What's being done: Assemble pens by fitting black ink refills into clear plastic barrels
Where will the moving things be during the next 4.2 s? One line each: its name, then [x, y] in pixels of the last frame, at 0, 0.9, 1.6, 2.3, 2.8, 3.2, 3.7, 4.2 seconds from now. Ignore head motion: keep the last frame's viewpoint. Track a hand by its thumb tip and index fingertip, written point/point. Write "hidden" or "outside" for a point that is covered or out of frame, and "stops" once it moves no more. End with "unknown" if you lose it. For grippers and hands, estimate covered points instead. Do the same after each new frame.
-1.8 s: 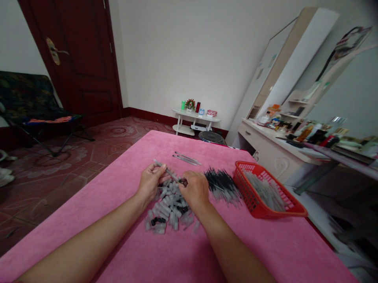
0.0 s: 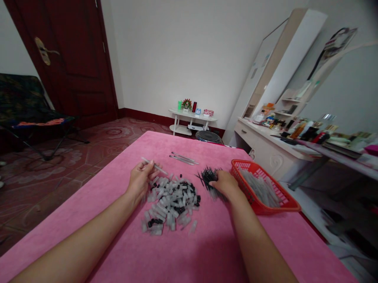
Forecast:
clear plastic pen barrel: [155, 167] [157, 168] [159, 168] [199, 159] hidden hidden hidden hidden
clear plastic pen barrel: [182, 160] [182, 160] [182, 160] [182, 160] [182, 160] [182, 160] [180, 158] [159, 165]
left hand: [155, 162]/[153, 163] [158, 163]/[156, 165] [159, 164]/[157, 165] [159, 163]/[160, 161] [149, 161]/[150, 162] [152, 162]/[153, 163] [154, 162]/[155, 164] [163, 163]/[162, 163]
right hand: [212, 183]/[216, 179] [211, 183]/[215, 180] [215, 182]/[215, 180] [203, 171]/[201, 166] [241, 168]/[243, 166] [196, 168]/[193, 163] [186, 164]/[185, 167] [168, 176]/[170, 185]

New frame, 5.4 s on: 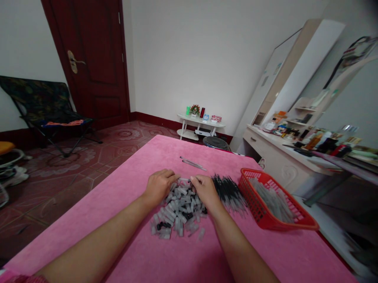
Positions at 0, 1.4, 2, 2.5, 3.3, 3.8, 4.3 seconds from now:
clear plastic pen barrel: [182, 179] [183, 182] [183, 183] [183, 183] [179, 178] [186, 174] [175, 170]
left hand: [174, 181]/[180, 178] [175, 182]/[178, 180] [175, 183]/[178, 180] [176, 184]/[179, 182] [170, 181]/[176, 180] [175, 175]/[177, 161] [176, 167]/[178, 167]
right hand: [191, 177]/[191, 188] [191, 183]/[191, 187] [190, 184]/[191, 188] [190, 186]/[190, 187] [196, 186]/[194, 183] [193, 179]/[194, 182] [187, 183]/[189, 188]

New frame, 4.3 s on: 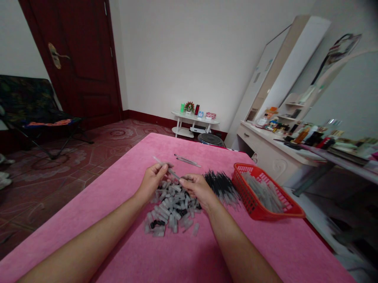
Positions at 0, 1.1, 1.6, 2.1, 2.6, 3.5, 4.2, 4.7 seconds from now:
clear plastic pen barrel: [167, 167] [211, 161] hidden hidden hidden hidden hidden hidden
clear plastic pen barrel: [188, 162] [188, 162] [188, 162] [188, 162] [188, 162] [167, 162] [156, 160] [175, 174]
black ink refill: [175, 175] [209, 204] [209, 204] [209, 204] [209, 204] hidden hidden hidden
left hand: [168, 165]/[171, 164] [169, 167]/[170, 166] [164, 167]/[163, 167] [164, 168]/[163, 167] [162, 166]/[162, 167] [167, 164]/[170, 159] [161, 163]/[160, 163] [165, 176]/[170, 173]
right hand: [180, 180]/[182, 185] [216, 171]/[212, 162] [251, 172]/[256, 171] [251, 173]/[257, 179] [207, 170]/[205, 166] [177, 173]/[176, 175] [190, 179]/[191, 181] [187, 171]/[187, 181]

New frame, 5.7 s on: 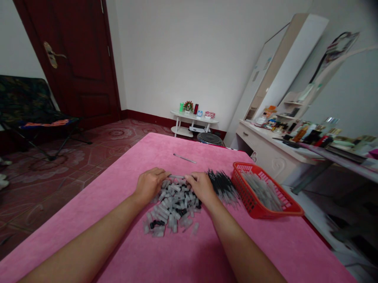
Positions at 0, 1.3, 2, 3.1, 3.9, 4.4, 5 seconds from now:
clear plastic pen barrel: [176, 177] [176, 177] [176, 179] [164, 167] [171, 168] [162, 163] [167, 161]
left hand: [163, 178]/[170, 176] [163, 179]/[170, 176] [166, 179]/[171, 178] [169, 169]/[168, 166] [178, 173]/[177, 163] [170, 165]/[169, 166] [174, 169]/[174, 166]
right hand: [186, 175]/[187, 185] [185, 179]/[186, 183] [186, 181]/[186, 184] [181, 182]/[180, 180] [185, 175]/[185, 178] [179, 178]/[176, 182] [171, 194]/[167, 184]

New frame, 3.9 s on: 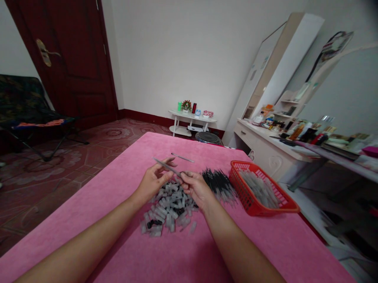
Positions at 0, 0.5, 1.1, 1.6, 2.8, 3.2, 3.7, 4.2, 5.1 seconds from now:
clear plastic pen barrel: [168, 167] [159, 162] [164, 161] [159, 164] [151, 163] [152, 163] [169, 171] [196, 169] hidden
black ink refill: [169, 168] [160, 163] [165, 164] [167, 177] [208, 203] hidden hidden hidden hidden
left hand: [175, 173]/[174, 162] [167, 164]/[166, 166] [171, 168]/[170, 165] [166, 165]/[164, 170] [158, 160]/[157, 164] [158, 160]/[158, 165] [174, 171]/[174, 176] [157, 165]/[160, 170] [150, 164]/[152, 167]
right hand: [182, 174]/[182, 178] [176, 177]/[173, 181] [168, 194]/[164, 184] [171, 186]/[167, 183] [208, 205]/[208, 198] [216, 184]/[215, 185] [186, 178]/[186, 173] [198, 177]/[194, 165] [244, 184]/[241, 184]

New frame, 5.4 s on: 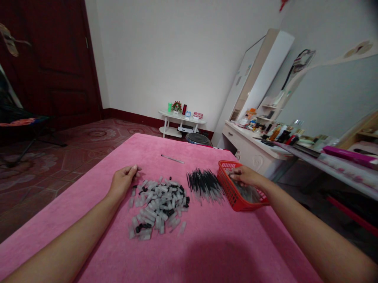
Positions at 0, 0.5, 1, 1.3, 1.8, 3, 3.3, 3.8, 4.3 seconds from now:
clear plastic pen barrel: [172, 159] [172, 159] [172, 159] [172, 159] [172, 159] [151, 167] [151, 166] [151, 172] [154, 168]
left hand: [140, 167]/[141, 170] [140, 168]/[142, 170] [141, 168]/[142, 171] [141, 168]/[142, 171] [142, 167]/[143, 171] [154, 167]/[159, 163] [159, 171]/[159, 172] [157, 171]/[155, 173] [162, 172]/[161, 174]
right hand: [230, 177]/[233, 180] [239, 170]/[243, 174] [244, 184]/[247, 187] [241, 179]/[247, 182] [210, 168]/[209, 169] [160, 179]/[161, 183] [161, 181]/[160, 190] [160, 183]/[160, 178] [157, 184]/[159, 194]

